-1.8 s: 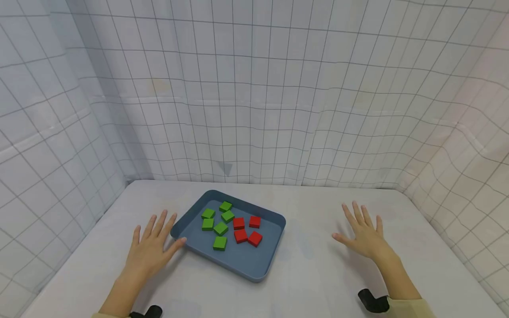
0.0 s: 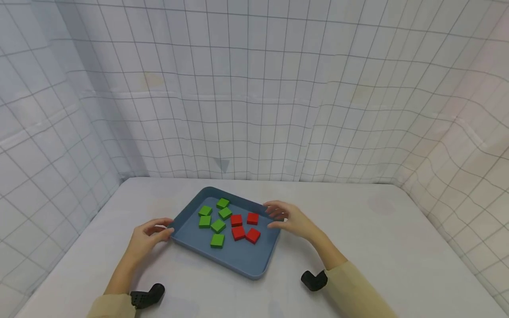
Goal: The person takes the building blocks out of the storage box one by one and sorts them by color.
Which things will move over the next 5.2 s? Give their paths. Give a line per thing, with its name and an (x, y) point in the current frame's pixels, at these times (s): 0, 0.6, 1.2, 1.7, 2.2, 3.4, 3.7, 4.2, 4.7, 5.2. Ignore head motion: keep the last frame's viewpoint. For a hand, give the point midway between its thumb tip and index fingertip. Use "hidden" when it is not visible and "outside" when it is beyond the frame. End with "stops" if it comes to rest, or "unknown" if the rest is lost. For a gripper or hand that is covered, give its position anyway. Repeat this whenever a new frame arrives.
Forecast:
red square block: (253, 235) (253, 235) (253, 235) (253, 236) (252, 235) (267, 218) (280, 216) (295, 218) (299, 225) (300, 227)
right hand: (258, 216) (248, 225) (246, 231) (247, 234) (247, 234) (262, 218) (275, 216) (290, 220) (294, 226) (294, 228)

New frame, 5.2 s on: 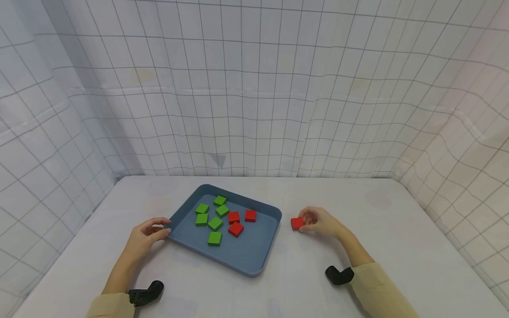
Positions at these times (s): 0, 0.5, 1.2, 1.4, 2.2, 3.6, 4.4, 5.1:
right hand: (292, 225) (291, 226) (291, 218) (288, 212) (253, 212) (228, 227) stops

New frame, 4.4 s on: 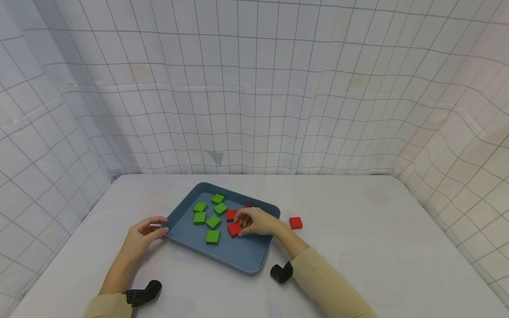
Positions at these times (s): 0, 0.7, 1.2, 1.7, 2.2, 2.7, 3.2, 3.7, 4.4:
red square block: (235, 230) (234, 226) (246, 218) (262, 213) (281, 209) (297, 213) (309, 216) (310, 219) (309, 221)
right hand: (229, 229) (229, 226) (241, 219) (257, 214) (275, 211) (290, 214) (302, 218) (305, 222) (303, 223)

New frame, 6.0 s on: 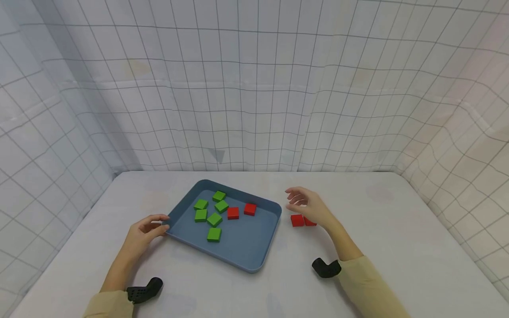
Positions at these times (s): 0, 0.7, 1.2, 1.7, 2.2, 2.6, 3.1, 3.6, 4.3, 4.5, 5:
red square block: (250, 208) (250, 208) (250, 208) (249, 209) (248, 210) (245, 214) (244, 215) (243, 214) (245, 211) (249, 208) (266, 204)
right hand: (278, 199) (250, 204) (243, 205) (242, 208) (241, 210) (239, 213) (238, 213) (239, 215) (240, 211) (244, 208) (262, 204)

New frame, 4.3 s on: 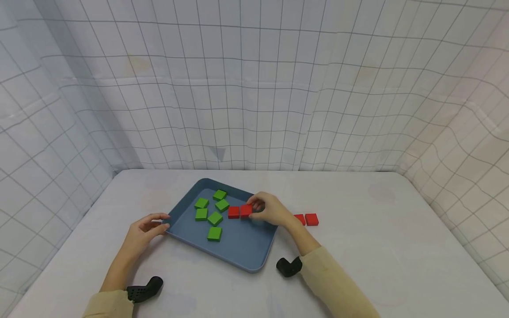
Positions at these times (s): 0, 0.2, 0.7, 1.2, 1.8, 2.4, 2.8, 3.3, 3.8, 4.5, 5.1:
red square block: (246, 210) (250, 208) (268, 204) (292, 205) (319, 211) (326, 217) stops
right hand: (241, 210) (245, 208) (263, 204) (286, 206) (313, 212) (320, 219) (319, 220) (318, 219) (317, 213) (283, 201) (252, 203)

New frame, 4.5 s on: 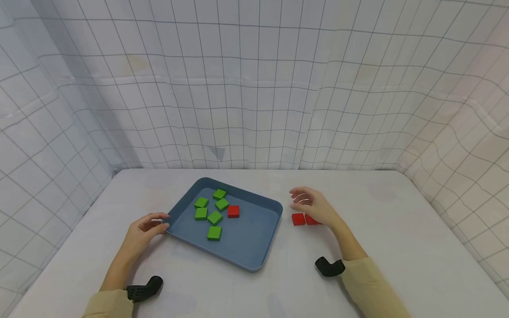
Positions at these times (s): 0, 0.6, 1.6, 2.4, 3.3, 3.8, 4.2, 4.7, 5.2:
red square block: (233, 211) (233, 211) (233, 211) (233, 211) (234, 210) (238, 206) (250, 204) (269, 205) (288, 207)
right hand: (283, 200) (252, 202) (231, 208) (228, 210) (228, 210) (233, 206) (245, 205) (263, 207) (283, 208)

